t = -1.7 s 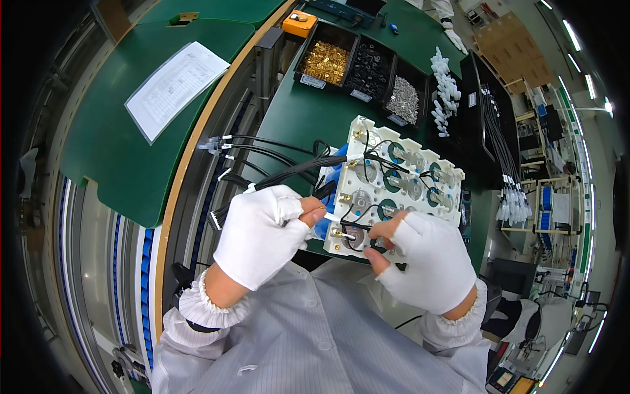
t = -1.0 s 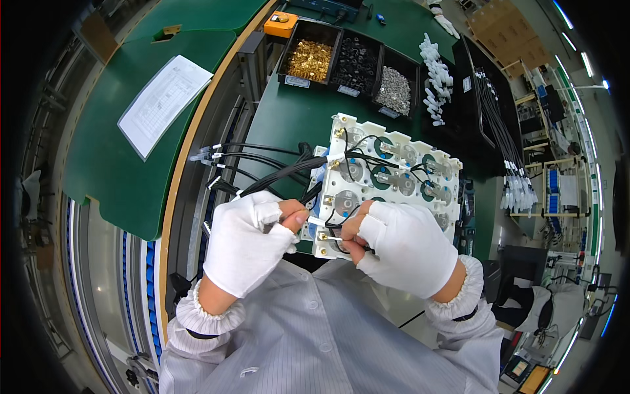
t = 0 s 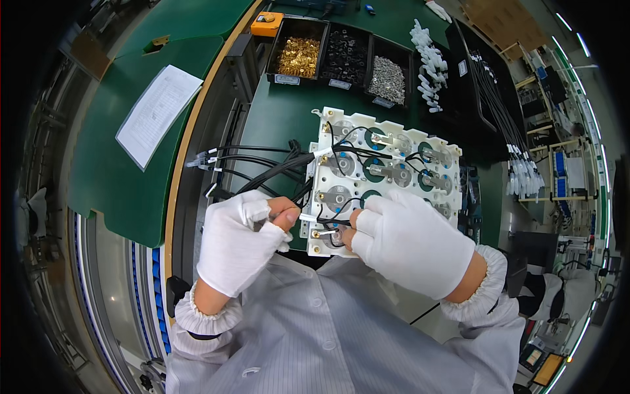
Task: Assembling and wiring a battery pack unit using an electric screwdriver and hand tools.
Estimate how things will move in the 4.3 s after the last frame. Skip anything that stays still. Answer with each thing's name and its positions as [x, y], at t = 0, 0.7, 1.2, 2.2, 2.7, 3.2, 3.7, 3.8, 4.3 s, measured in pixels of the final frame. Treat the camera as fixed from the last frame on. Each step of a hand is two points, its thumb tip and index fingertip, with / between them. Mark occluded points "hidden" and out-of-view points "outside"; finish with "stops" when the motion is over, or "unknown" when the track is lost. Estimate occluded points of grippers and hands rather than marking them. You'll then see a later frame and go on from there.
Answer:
left hand: [294, 214]/[292, 211] [294, 218]/[292, 216] [292, 218]/[290, 216] [294, 216]/[292, 211] [291, 199]/[289, 194] [296, 197]/[294, 190] [294, 198]/[293, 189] [295, 196]/[293, 188] [299, 212]/[299, 204]
right hand: [365, 247]/[366, 244] [376, 229]/[381, 220] [350, 257]/[338, 243] [338, 203]/[345, 189] [321, 203]/[334, 201] [322, 202]/[325, 192] [317, 204]/[328, 194] [313, 206]/[326, 194] [321, 210]/[314, 198]

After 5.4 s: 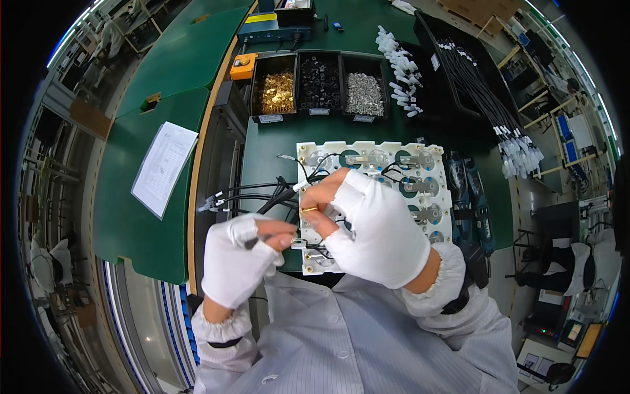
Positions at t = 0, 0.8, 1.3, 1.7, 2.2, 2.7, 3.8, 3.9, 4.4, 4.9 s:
black wire harness with white label: [300, 185] [300, 185] [300, 185] [300, 185] [300, 185] [300, 185] [299, 165] [301, 163] [301, 180] [301, 180]
small brass plate: [309, 209] [302, 247] [306, 225] [300, 239] [300, 213] hidden hidden hidden hidden hidden
left hand: [293, 239]/[291, 232] [292, 246]/[294, 241] [306, 244]/[308, 233] [303, 245]/[301, 242] [296, 224]/[297, 220] [278, 230]/[280, 222] [277, 182]/[279, 177] [278, 179]/[281, 176] [288, 209]/[290, 203] [287, 213]/[288, 205]
right hand: [311, 225]/[308, 212] [314, 253]/[300, 248] [315, 230]/[308, 224] [309, 241]/[295, 235] [306, 229]/[307, 218] [320, 236]/[320, 229] [293, 198]/[323, 200] [291, 193]/[320, 195] [306, 216]/[323, 208] [324, 235]/[318, 226]

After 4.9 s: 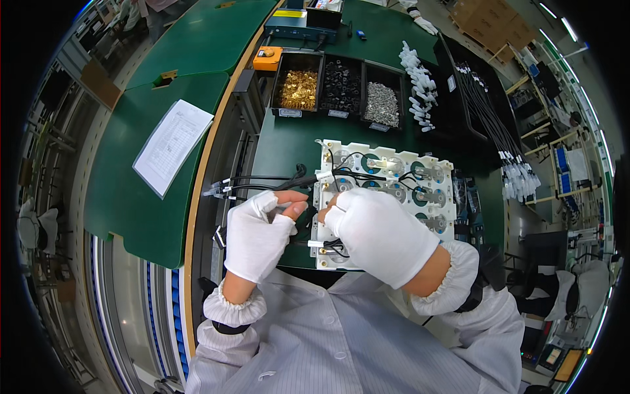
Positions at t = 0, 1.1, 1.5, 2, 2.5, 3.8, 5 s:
black wire harness with white label: [324, 175] [324, 175] [324, 175] [324, 175] [324, 175] hidden [350, 178]
small brass plate: hidden hidden hidden hidden hidden [323, 166] [359, 193]
left hand: [301, 207]/[302, 200] [297, 210]/[298, 204] [295, 208]/[295, 201] [295, 206]/[295, 198] [294, 204]/[294, 196] [307, 182]/[308, 175] [341, 206]/[345, 192]
right hand: [338, 231]/[333, 222] [333, 230]/[334, 221] [328, 227]/[332, 218] [317, 226]/[338, 219] [318, 222]/[334, 218] [335, 174]/[326, 162] [372, 201]/[374, 197]

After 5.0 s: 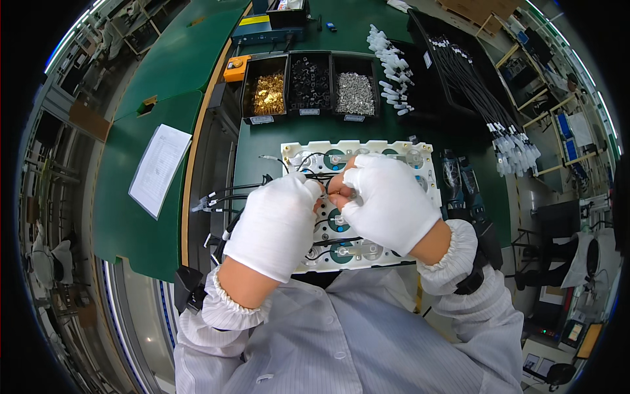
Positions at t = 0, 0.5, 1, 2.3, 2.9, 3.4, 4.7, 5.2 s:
black wire harness with white label: [317, 177] [299, 182] [283, 186] [281, 179] [280, 178] [284, 176] stops
small brass plate: [328, 192] [317, 182] hidden hidden hidden hidden hidden hidden
left hand: [313, 207]/[316, 193] [308, 197]/[308, 189] [272, 212]/[273, 199] [276, 198]/[277, 190] [278, 198]/[277, 191] [282, 197]/[281, 191] [272, 190]/[270, 189] [271, 184]/[271, 181]
right hand: [342, 198]/[345, 194] [322, 191]/[321, 179] [302, 198]/[302, 190] [306, 201]/[300, 193] [290, 190]/[280, 186] [306, 201]/[301, 189] [289, 158]/[291, 156] [301, 156]/[287, 150]

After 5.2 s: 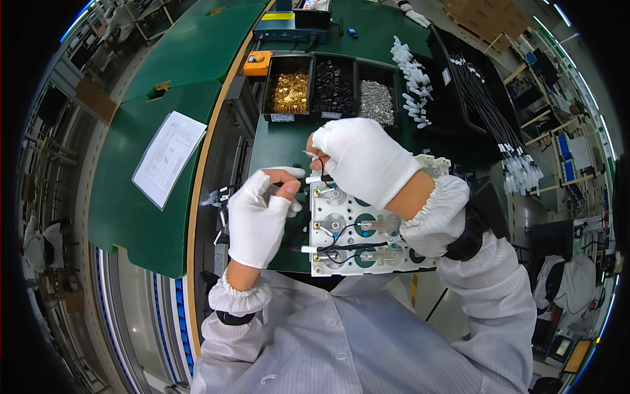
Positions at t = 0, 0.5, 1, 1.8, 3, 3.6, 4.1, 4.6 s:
small brass plate: hidden hidden hidden [292, 141] [321, 125] [316, 145] hidden hidden
left hand: [296, 184]/[295, 181] [292, 168]/[291, 169] [299, 167]/[295, 167] [284, 141]/[289, 142] [301, 163]/[300, 154] [320, 160]/[311, 153] [275, 107]/[273, 105] [297, 105]/[292, 102]
right hand: [329, 159]/[315, 151] [321, 164]/[314, 158] [322, 166]/[318, 159] [307, 142]/[299, 133] [325, 133]/[321, 125] [324, 147]/[318, 137] [326, 169]/[323, 166] [329, 173]/[326, 168]

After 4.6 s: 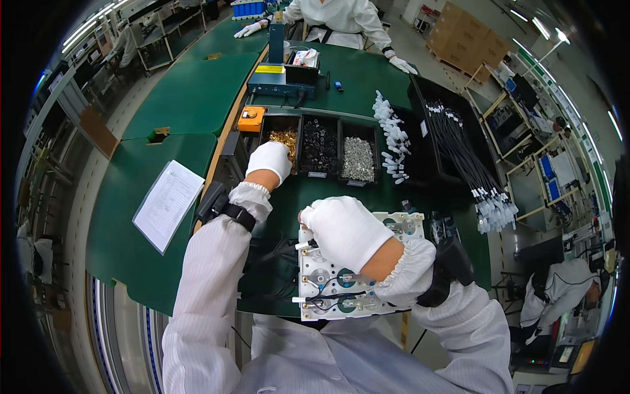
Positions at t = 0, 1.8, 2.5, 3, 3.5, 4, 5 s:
teal and black electric screwdriver: hidden [450, 252] [505, 209] [403, 130] [399, 134] [412, 177] [413, 266]
black wire harness with white label: [302, 245] [319, 238] [302, 226] [292, 232] [283, 242] [278, 245] [259, 254]
left hand: [287, 161]/[283, 158] [299, 252]/[299, 229] [318, 259]/[315, 231] [322, 261]/[318, 231] [330, 276]/[322, 244] [330, 277]/[318, 258] [294, 296]/[300, 291]
right hand: [316, 230]/[313, 226] [447, 277]/[456, 265] [544, 232]/[548, 204] [323, 173]/[339, 151] [346, 151]/[367, 127] [309, 238]/[341, 195] [356, 304]/[386, 250]

